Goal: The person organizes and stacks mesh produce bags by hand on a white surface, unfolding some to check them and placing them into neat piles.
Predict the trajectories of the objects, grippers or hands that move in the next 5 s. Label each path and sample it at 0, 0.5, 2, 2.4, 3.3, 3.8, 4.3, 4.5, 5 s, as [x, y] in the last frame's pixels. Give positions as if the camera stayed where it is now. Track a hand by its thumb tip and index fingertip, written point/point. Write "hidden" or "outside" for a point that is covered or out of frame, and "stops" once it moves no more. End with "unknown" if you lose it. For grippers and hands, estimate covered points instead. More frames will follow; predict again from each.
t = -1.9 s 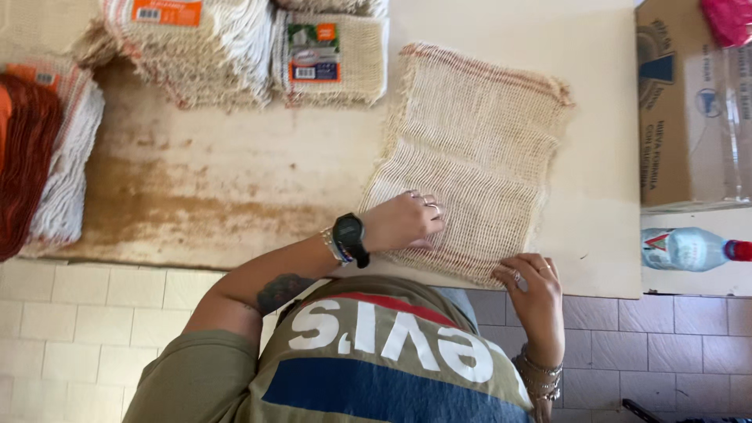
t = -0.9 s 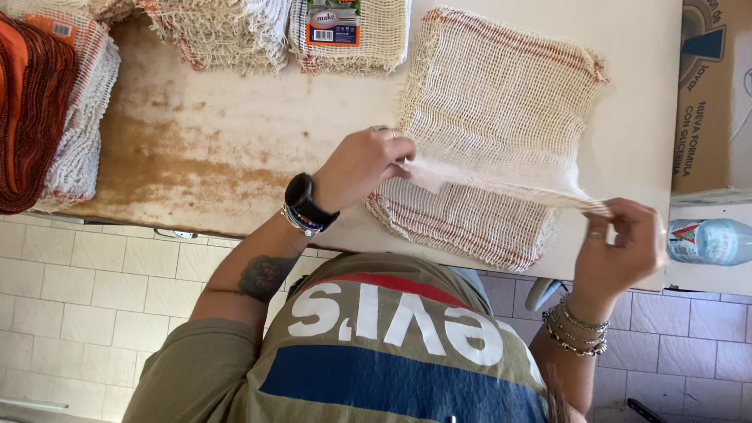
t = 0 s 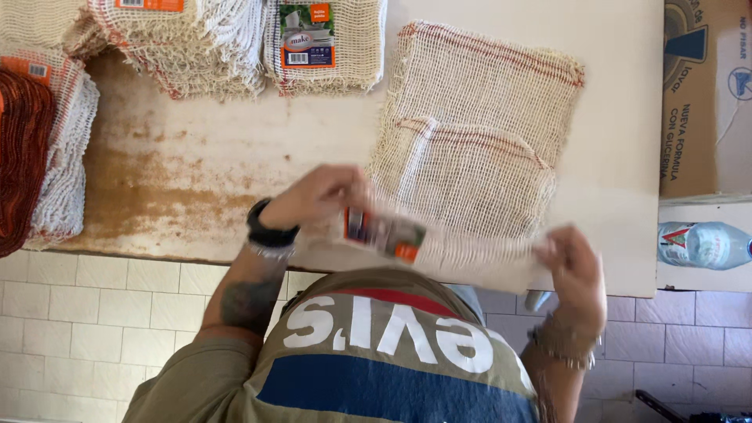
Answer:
cream mesh cloth with red stripes and label: [461, 206] [455, 189] [483, 192] [472, 179] [461, 154] [443, 165] [450, 184] [455, 200] [388, 103]
left hand: [365, 201]/[367, 199] [396, 130]/[410, 115] [559, 126]/[544, 129] [534, 97]/[531, 103] [446, 115]/[448, 104] [415, 195]/[422, 184] [461, 163]/[490, 148] [422, 160]/[431, 148] [338, 116]/[335, 75]
right hand: [536, 245]/[541, 243] [533, 164]/[543, 149] [546, 223]/[570, 209] [513, 234]/[511, 213] [509, 189]/[515, 182] [464, 212]/[479, 225] [491, 201]/[494, 193] [489, 187]/[491, 166] [432, 95]/[438, 80]

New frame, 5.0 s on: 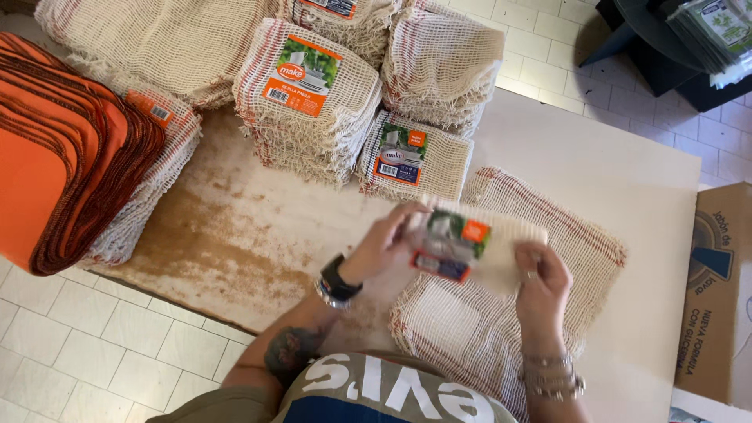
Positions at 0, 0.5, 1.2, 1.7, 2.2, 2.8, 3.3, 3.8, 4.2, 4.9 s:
cream mesh cloth with red stripes and label: [472, 244] [427, 162] [420, 163] stops
cream mesh cloth with red stripes and label: [499, 300] [499, 300] [515, 293] [536, 303] [510, 348] [500, 309] [508, 311] [530, 348] [511, 346] [498, 331]
left hand: [422, 238]/[430, 205] [388, 153]/[392, 132] [412, 343]/[413, 334] [441, 296]/[458, 295] [410, 363]/[409, 358] [475, 235]/[468, 228] [474, 248]/[476, 237] [443, 359]/[439, 360] [459, 295]/[456, 280] [494, 282]/[486, 260]
right hand: [513, 251]/[521, 240] [451, 185]/[467, 155] outside/[518, 415] outside/[603, 417] outside [574, 312]/[584, 297] [606, 315]/[611, 307] [607, 417]/outside [587, 422]/outside [481, 395]/[478, 395]

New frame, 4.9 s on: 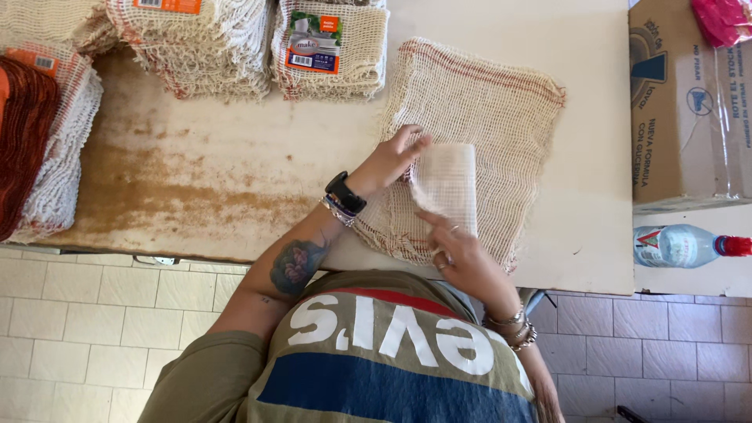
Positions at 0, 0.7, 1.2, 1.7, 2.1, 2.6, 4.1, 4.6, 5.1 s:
cream mesh cloth with red stripes and label: [444, 194] [430, 205] [440, 172] [386, 211] [341, 127] [336, 48] [326, 49] stops
cream mesh cloth with red stripes and label: [476, 135] [476, 135] [476, 135] [476, 135] [476, 135] [476, 135] [459, 157] [466, 140] [485, 143]
left hand: [428, 147]/[424, 136] [443, 169]/[440, 154] [382, 183]/[377, 182] [375, 190]/[386, 182] [269, 135]/[310, 141] [296, 65]/[300, 37] [391, 237]/[396, 227] [411, 196]/[412, 165] [358, 132]/[351, 147]
right hand: [438, 254]/[432, 252] [448, 222]/[466, 216] [443, 233]/[440, 231] [384, 199]/[363, 136] [352, 81]/[356, 74] [368, 62]/[361, 24] [497, 258]/[503, 265] [551, 200]/[543, 188] [656, 205]/[654, 218]

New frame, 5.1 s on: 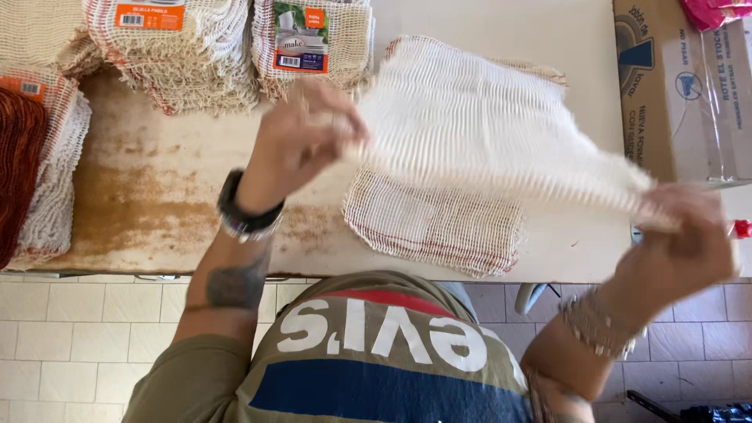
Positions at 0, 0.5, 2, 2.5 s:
cream mesh cloth with red stripes and label: [482, 135] [452, 182] [484, 124] [443, 192]
left hand: [351, 133]/[345, 149] [364, 183]/[362, 175] [374, 112]/[371, 97] [386, 236]/[372, 211]
right hand: [660, 187]/[659, 201] [543, 226]/[545, 217] [608, 161]/[625, 154] [519, 249]/[523, 250]

